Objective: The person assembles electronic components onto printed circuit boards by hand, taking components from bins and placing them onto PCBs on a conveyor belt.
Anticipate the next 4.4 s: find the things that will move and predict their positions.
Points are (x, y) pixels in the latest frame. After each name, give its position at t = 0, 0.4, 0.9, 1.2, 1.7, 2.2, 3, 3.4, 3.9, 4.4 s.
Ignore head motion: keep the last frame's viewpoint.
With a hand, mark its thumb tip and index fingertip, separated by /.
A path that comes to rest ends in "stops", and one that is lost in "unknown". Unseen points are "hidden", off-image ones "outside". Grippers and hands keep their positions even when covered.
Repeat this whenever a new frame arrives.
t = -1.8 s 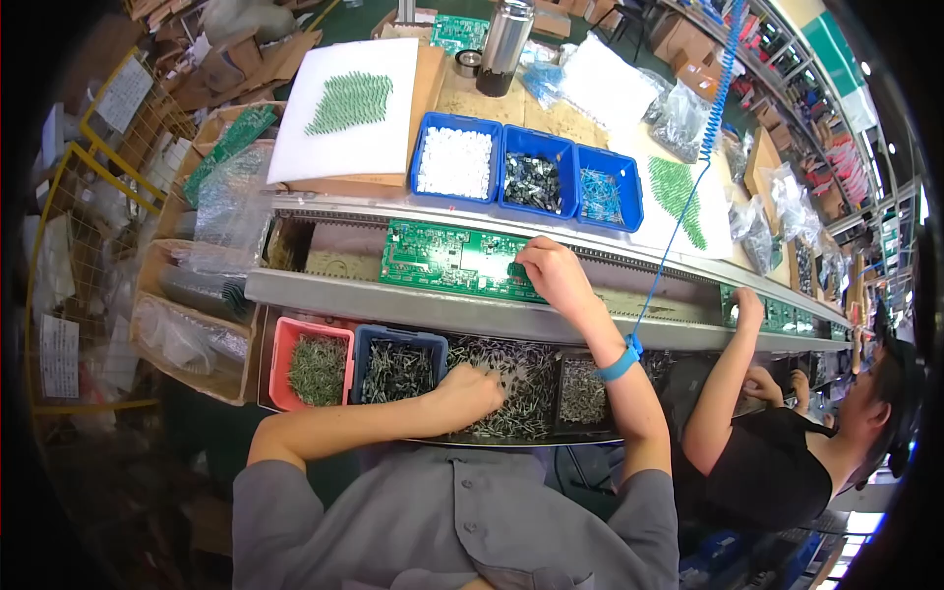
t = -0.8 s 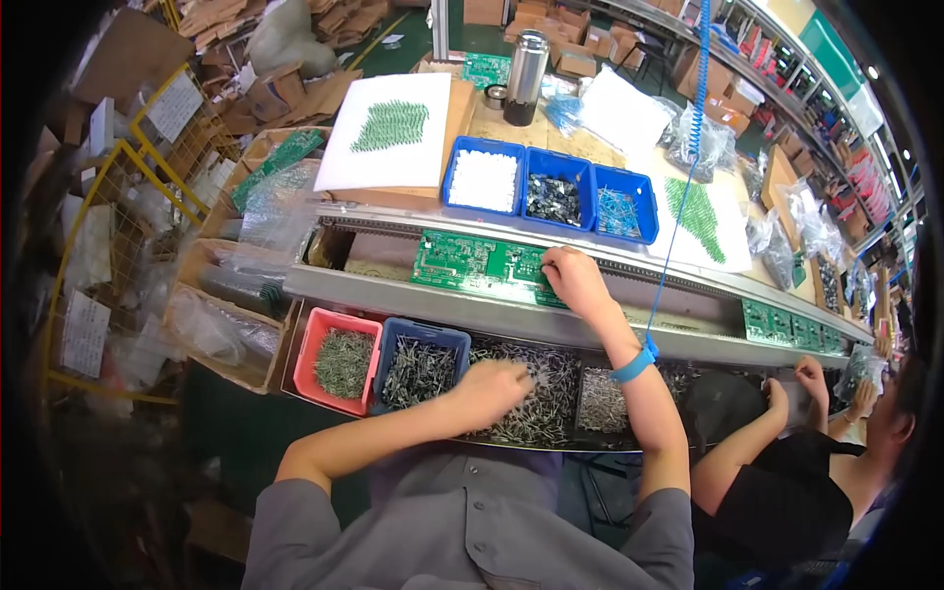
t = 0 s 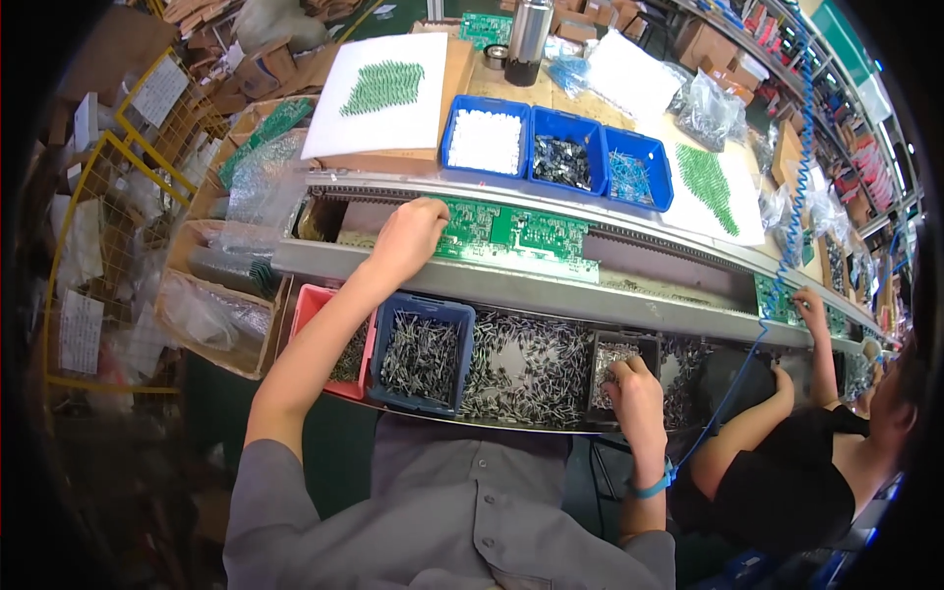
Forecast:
left hand: (441, 223)/(442, 221) (491, 368)/(494, 361) (413, 363)/(421, 345) (428, 357)/(428, 344) (611, 401)/(604, 399) (627, 396)/(627, 391) (429, 253)/(432, 245) (434, 254)/(438, 249) (431, 255)/(435, 250) (429, 276)/(445, 255)
right hand: (609, 385)/(612, 371) (605, 383)/(608, 376) (609, 391)/(608, 384) (619, 393)/(612, 381) (668, 370)/(663, 364) (573, 272)/(565, 268) (557, 271)/(545, 263) (577, 288)/(560, 264) (633, 382)/(633, 367) (622, 395)/(621, 393)

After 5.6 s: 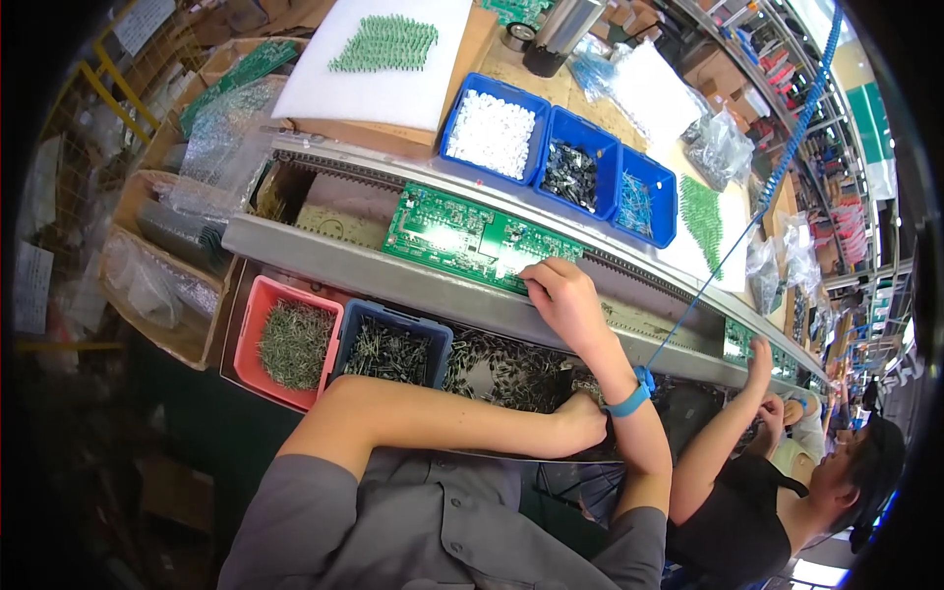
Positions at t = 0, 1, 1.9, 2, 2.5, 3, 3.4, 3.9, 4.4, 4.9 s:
small black capacitor: hidden hidden hidden hidden hidden hidden (414, 356) (564, 265) stops
left hand: (578, 433)/(576, 430) (584, 444)/(582, 437) (419, 251)/(428, 245) (418, 251)/(428, 245) (414, 253)/(427, 246) (378, 276)/(405, 258) (378, 377)/(395, 361) (380, 381)/(391, 372) (387, 373)/(398, 361) (399, 306)/(405, 294)
right hand: (534, 284)/(527, 278) (547, 303)/(527, 279) (367, 390)/(369, 386) (369, 392)/(371, 386) (370, 396)/(369, 388) (381, 395)/(381, 387) (434, 389)/(430, 380) (566, 268)/(569, 259) (564, 267)/(567, 258) (558, 268)/(567, 259)

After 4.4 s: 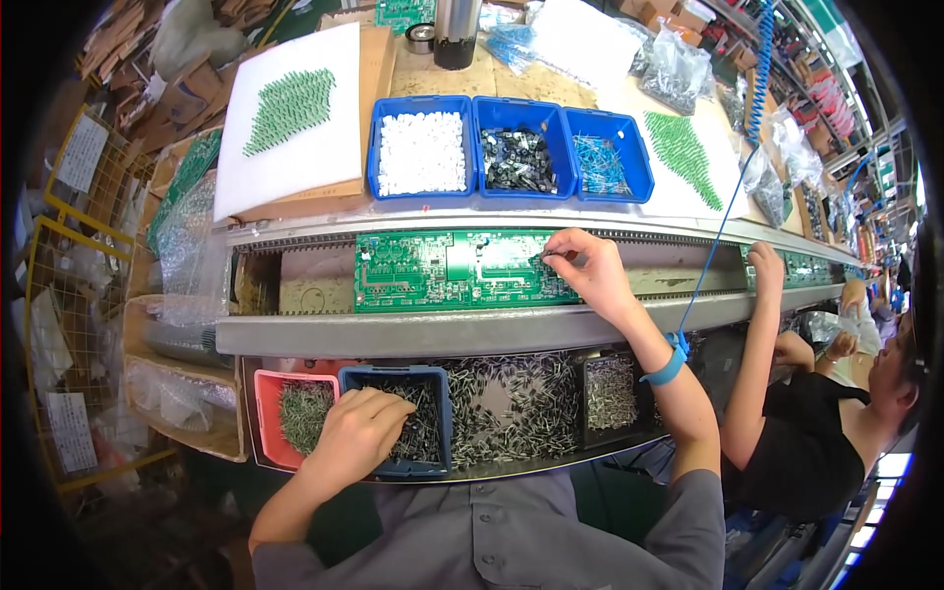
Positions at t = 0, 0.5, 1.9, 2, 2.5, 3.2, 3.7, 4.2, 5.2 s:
small black capacitor: hidden (396, 358) (429, 252) (427, 252) (429, 254) (431, 261) stops
small black transistor: hidden hidden hidden hidden hidden hidden (673, 344) (567, 285) (558, 284)
left hand: (402, 421)/(408, 407) (386, 361)/(387, 349) (424, 256)/(421, 246) (424, 256)/(421, 247) (425, 258)/(421, 249) (427, 261)/(421, 253) (431, 268)/(425, 262) (348, 345)/(345, 329) (304, 416)/(302, 411)
right hand: (548, 259)/(548, 248) (542, 261)/(548, 250) (675, 363)/(678, 354) (673, 374)/(677, 361) (658, 375)/(659, 356) (657, 378)/(657, 366) (678, 354)/(676, 342) (575, 287)/(571, 281) (569, 287)/(562, 282)

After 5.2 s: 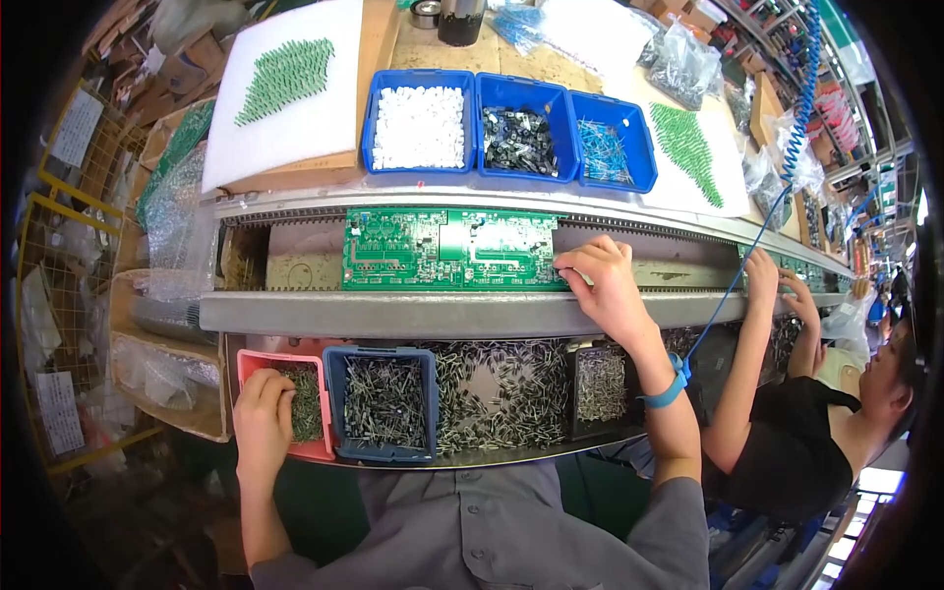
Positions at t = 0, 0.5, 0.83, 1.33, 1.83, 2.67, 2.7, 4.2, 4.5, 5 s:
small green resistor: hidden (313, 367) (408, 289) (420, 272) (423, 273) (430, 274) (430, 274) hidden hidden hidden
small black transistor: hidden hidden hidden hidden hidden (662, 355) (657, 350) (435, 265) stops
left hand: (287, 394)/(286, 389) (296, 373)/(298, 363) (398, 293)/(398, 285) (411, 271)/(409, 268) unknown
right hand: (566, 273)/(559, 267) (658, 320)/(656, 309) (652, 401)/(652, 392) (653, 401)/(652, 395) (658, 397)/(657, 393) (660, 364)/(669, 357) (657, 355)/(666, 351) (459, 266)/(447, 263) (457, 270)/(444, 267) (403, 364)/(384, 352)

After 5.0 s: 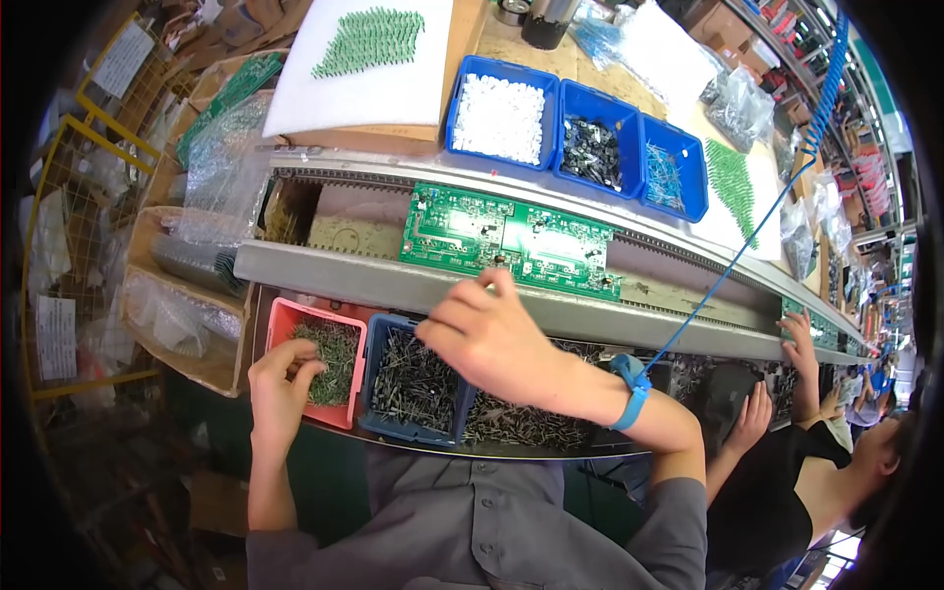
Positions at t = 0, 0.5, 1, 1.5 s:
small green resistor: (325, 361) (342, 367) (475, 348) (594, 279)
left hand: (315, 365)/(312, 355) (335, 378)/(331, 352) (441, 360)/(453, 315) (423, 320)/(431, 272)
right hand: (447, 345)/(430, 331) (376, 393)/(357, 375) (500, 366)/(488, 347) (600, 286)/(598, 277)

